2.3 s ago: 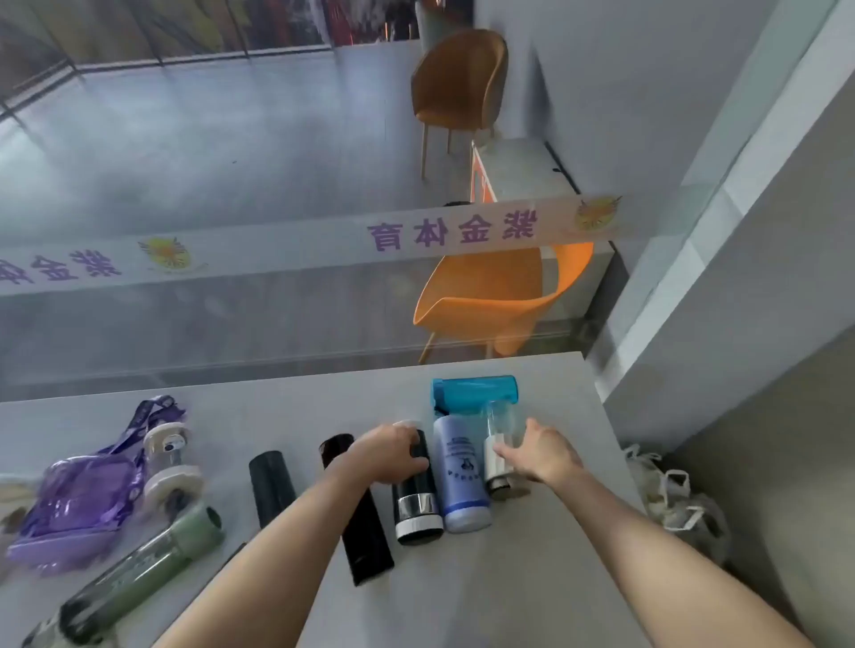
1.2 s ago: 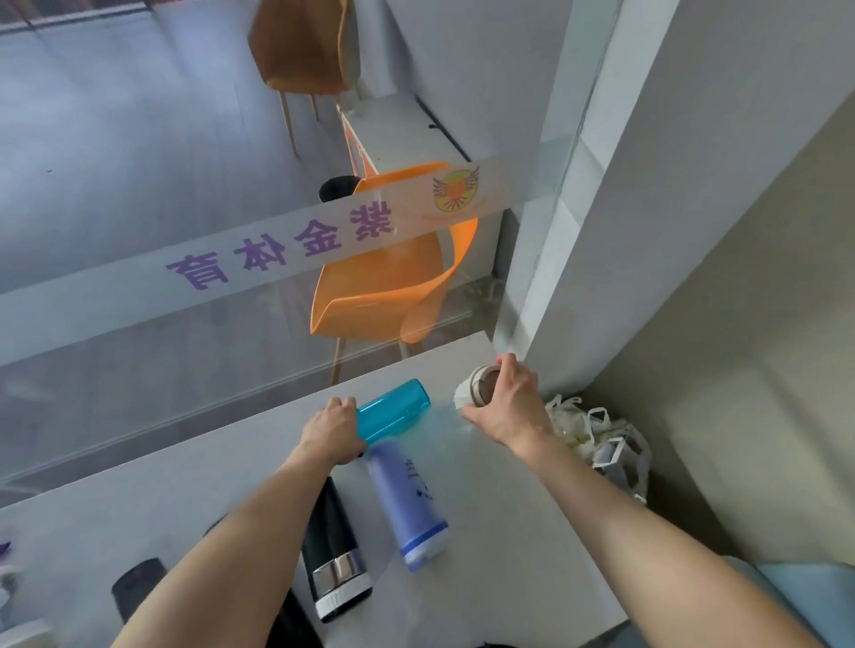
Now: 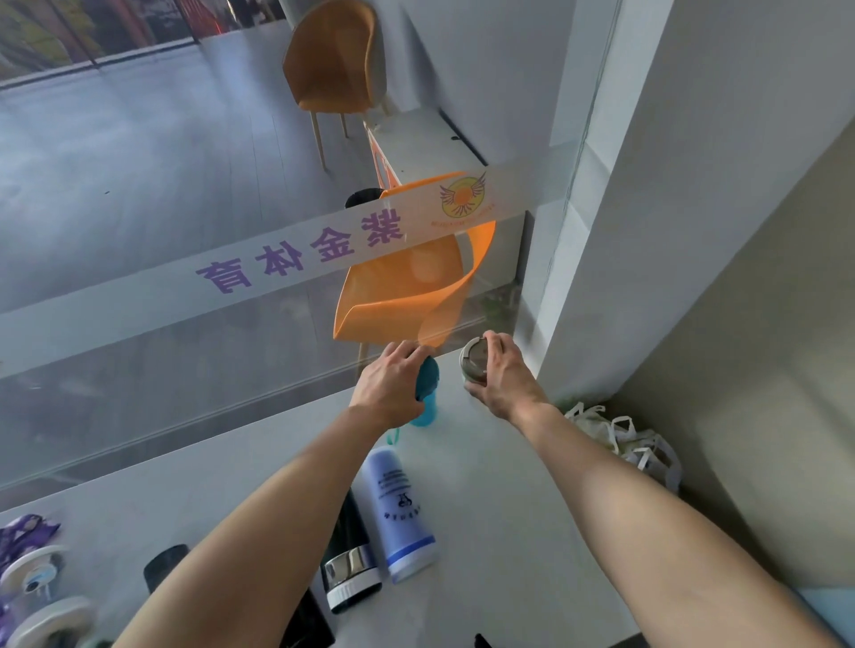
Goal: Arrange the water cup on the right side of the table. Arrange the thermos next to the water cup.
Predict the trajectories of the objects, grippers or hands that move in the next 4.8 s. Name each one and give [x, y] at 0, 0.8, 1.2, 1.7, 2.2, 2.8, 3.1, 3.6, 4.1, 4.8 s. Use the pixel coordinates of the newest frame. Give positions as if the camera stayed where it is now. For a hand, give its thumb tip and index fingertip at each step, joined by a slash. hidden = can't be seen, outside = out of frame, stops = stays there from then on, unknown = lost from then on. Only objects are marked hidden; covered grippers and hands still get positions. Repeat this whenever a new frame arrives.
lavender thermos: [399, 513] [399, 513] [416, 496] [394, 460] [376, 430] [361, 423] [361, 420] [370, 420] stops
black thermos with silver band: [347, 554] [347, 554] [340, 538] [345, 538] [317, 508] [312, 480] [311, 467] [312, 450] [300, 439] [300, 439]
tall black thermos: [307, 620] [307, 620] [307, 620] [307, 620] [307, 620] [307, 620] [307, 620] [307, 620] [307, 620] [263, 590]
dark gray thermos with strap: [168, 570] [168, 570] [168, 570] [168, 570] [168, 570] [168, 570] [168, 570] [168, 570] [168, 570] [187, 622]
left hand: [422, 402]/[428, 349] [393, 428]/[371, 359] [362, 515]/[312, 512] [374, 552]/[336, 563] [317, 525]/[279, 505] [319, 489]/[293, 432] [314, 485]/[298, 421] [309, 468]/[294, 407] [268, 500]/[232, 427] [225, 604]/[157, 602]
right hand: [464, 383]/[489, 332] [445, 428]/[462, 417] [415, 554]/[451, 493] [399, 484]/[435, 430] [370, 452]/[381, 387] [356, 434]/[354, 388] [360, 438]/[359, 389] [391, 434]/[397, 406] [385, 514]/[384, 494] outside/[315, 592]

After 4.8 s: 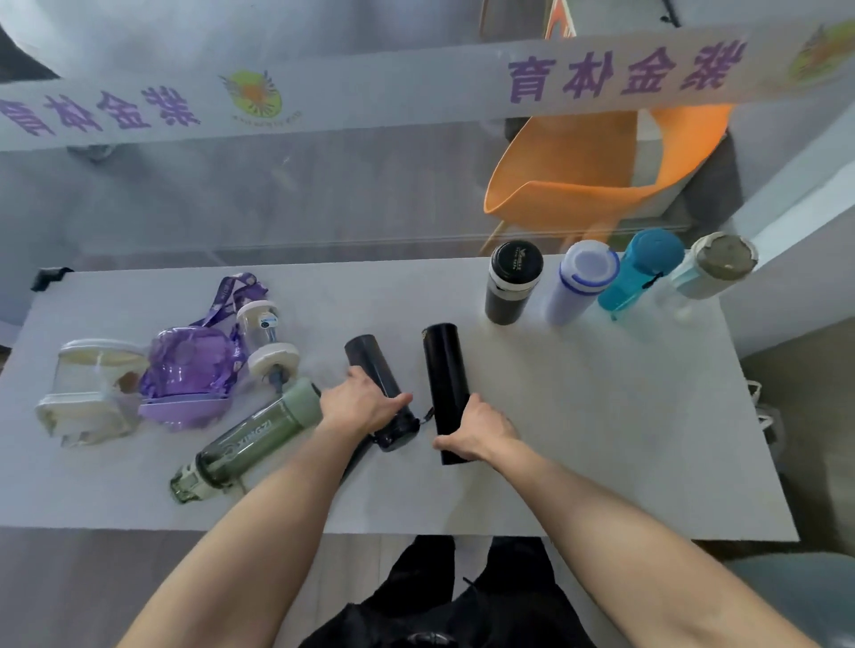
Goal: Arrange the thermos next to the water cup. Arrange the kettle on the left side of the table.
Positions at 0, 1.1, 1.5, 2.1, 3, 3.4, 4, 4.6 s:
tall black thermos: [448, 390] [427, 308] [431, 283] [426, 289] [440, 283] stops
dark gray thermos with strap: [382, 391] [353, 318] [377, 298] stops
smoky bottle with black lid: [323, 474] [323, 474] [323, 474] [323, 474] [337, 498] [354, 404] [343, 431] [212, 471]
green transparent bottle: [250, 441] [250, 441] [250, 441] [250, 441] [240, 451] [250, 441] [255, 441] [100, 474]
left hand: [409, 391]/[348, 372] [364, 320]/[349, 280] [382, 307]/[382, 255] [354, 322]/[337, 273] [240, 489]/[221, 450] [276, 456]/[254, 411] [274, 465]/[261, 411] [154, 493]/[107, 461]
right hand: [436, 443]/[474, 410] [435, 317]/[450, 266] [432, 284]/[446, 230] [415, 285]/[445, 231] [376, 486]/[356, 459] [352, 444]/[379, 408] [335, 463]/[355, 429] [236, 494]/[256, 459]

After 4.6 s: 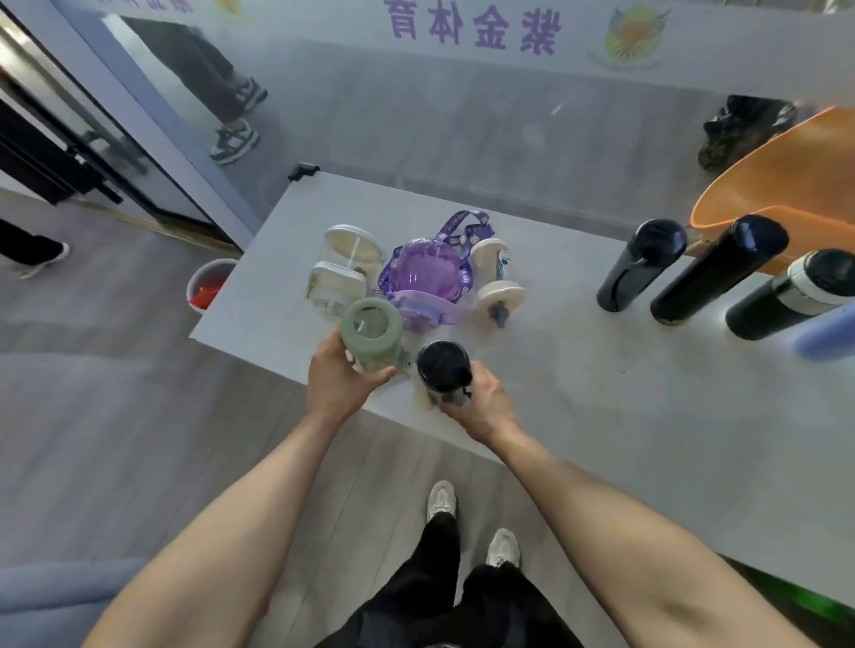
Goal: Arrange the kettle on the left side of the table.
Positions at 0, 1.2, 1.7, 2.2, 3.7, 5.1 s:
smoky bottle with black lid: [445, 373] [424, 366] stops
green transparent bottle: [374, 338] [363, 329] [360, 328] [299, 237] [335, 321] [326, 327]
left hand: [396, 372]/[365, 332] [327, 340]/[332, 314] [369, 340]/[357, 297] [274, 232]/[275, 231] [351, 365]/[345, 319] [395, 261]/[394, 256]
right hand: [441, 402]/[460, 379] [495, 314]/[499, 310] [456, 264]/[446, 258] [349, 240]/[366, 228] [315, 311]/[340, 269] [459, 252]/[473, 264]

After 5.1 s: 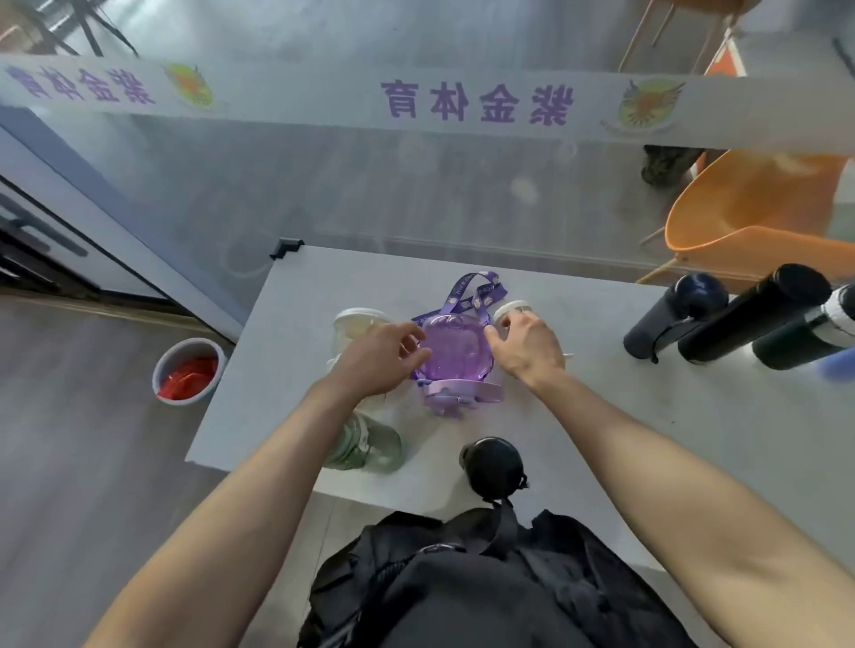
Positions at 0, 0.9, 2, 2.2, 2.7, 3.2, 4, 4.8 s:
small white straw cup: [518, 327] [525, 340] [584, 318] [586, 314] stops
purple kettle bottle with strap: [456, 358] [462, 360] [460, 301] [476, 304] [473, 309] [469, 303] [476, 297] [481, 299]
left hand: [429, 350]/[423, 342] [461, 410]/[462, 376] [445, 258]/[439, 259] [448, 259]/[443, 264] [428, 272]/[421, 273] [432, 294]/[432, 262] [353, 366]/[375, 311] [345, 371]/[344, 325]
right hand: [488, 325]/[502, 334] [521, 372]/[559, 355] [577, 323]/[602, 313] [578, 318]/[605, 308] [551, 296]/[564, 274] [484, 319]/[494, 269] [450, 297]/[491, 258] [361, 355]/[386, 333]

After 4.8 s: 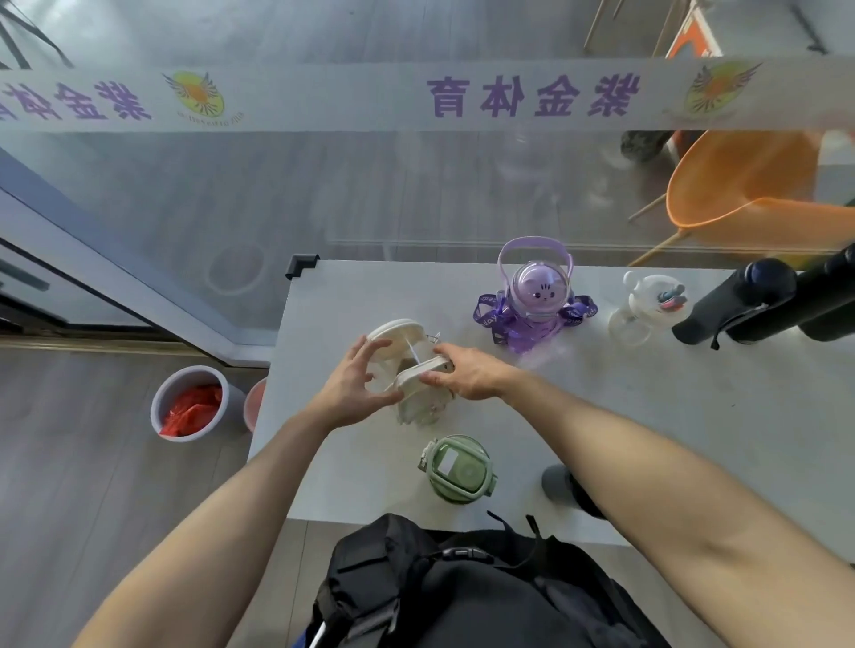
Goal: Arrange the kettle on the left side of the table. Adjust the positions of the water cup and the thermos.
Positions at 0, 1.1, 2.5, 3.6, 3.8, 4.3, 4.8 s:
smoky bottle with black lid: [572, 489] [572, 489] [572, 489] [460, 415] stops
green transparent bottle: [458, 469] [458, 469] [454, 467] [325, 400] stops
cream transparent kettle bottle: [412, 370] [417, 293] [436, 286] stops
left hand: [405, 396]/[394, 346] [416, 317]/[393, 282] [445, 528]/[442, 436] [358, 408]/[315, 388] [356, 411]/[310, 387] [396, 497]/[369, 483] [662, 499]/[627, 454]
right hand: [420, 376]/[435, 348] [462, 296]/[458, 283] [529, 410]/[532, 379] [458, 444]/[462, 391] [458, 442]/[464, 386] [525, 457]/[525, 386] [791, 493]/[787, 451]

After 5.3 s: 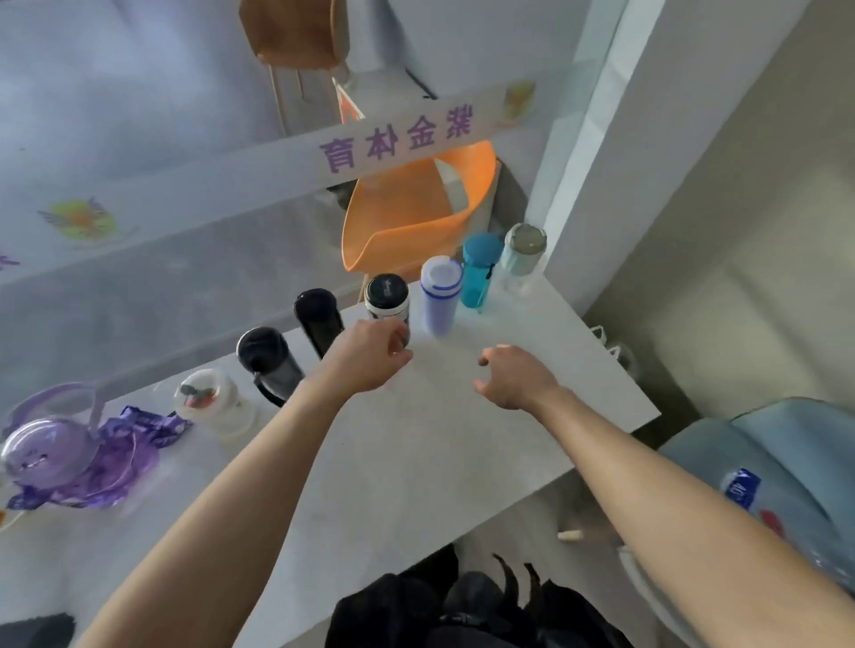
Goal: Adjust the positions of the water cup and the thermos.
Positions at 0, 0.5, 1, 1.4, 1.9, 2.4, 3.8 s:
lavender thermos: [441, 294] [441, 294] [441, 294] [442, 308] [443, 281] [431, 279] [442, 284]
purple kettle bottle with strap: [70, 458] [70, 458] [70, 458] [70, 458] [70, 458] [70, 458] [92, 451]
left hand: [410, 350]/[407, 338] [500, 267]/[476, 221] [496, 273]/[483, 231] [482, 292]/[446, 235] [464, 289]/[442, 254] [409, 317]/[385, 280] [37, 436]/[59, 409]
right hand: [475, 381]/[484, 361] [528, 279]/[543, 241] [520, 263]/[516, 223] [493, 244]/[494, 199] [479, 269]/[477, 245] [438, 296]/[421, 247] [156, 391]/[167, 379]

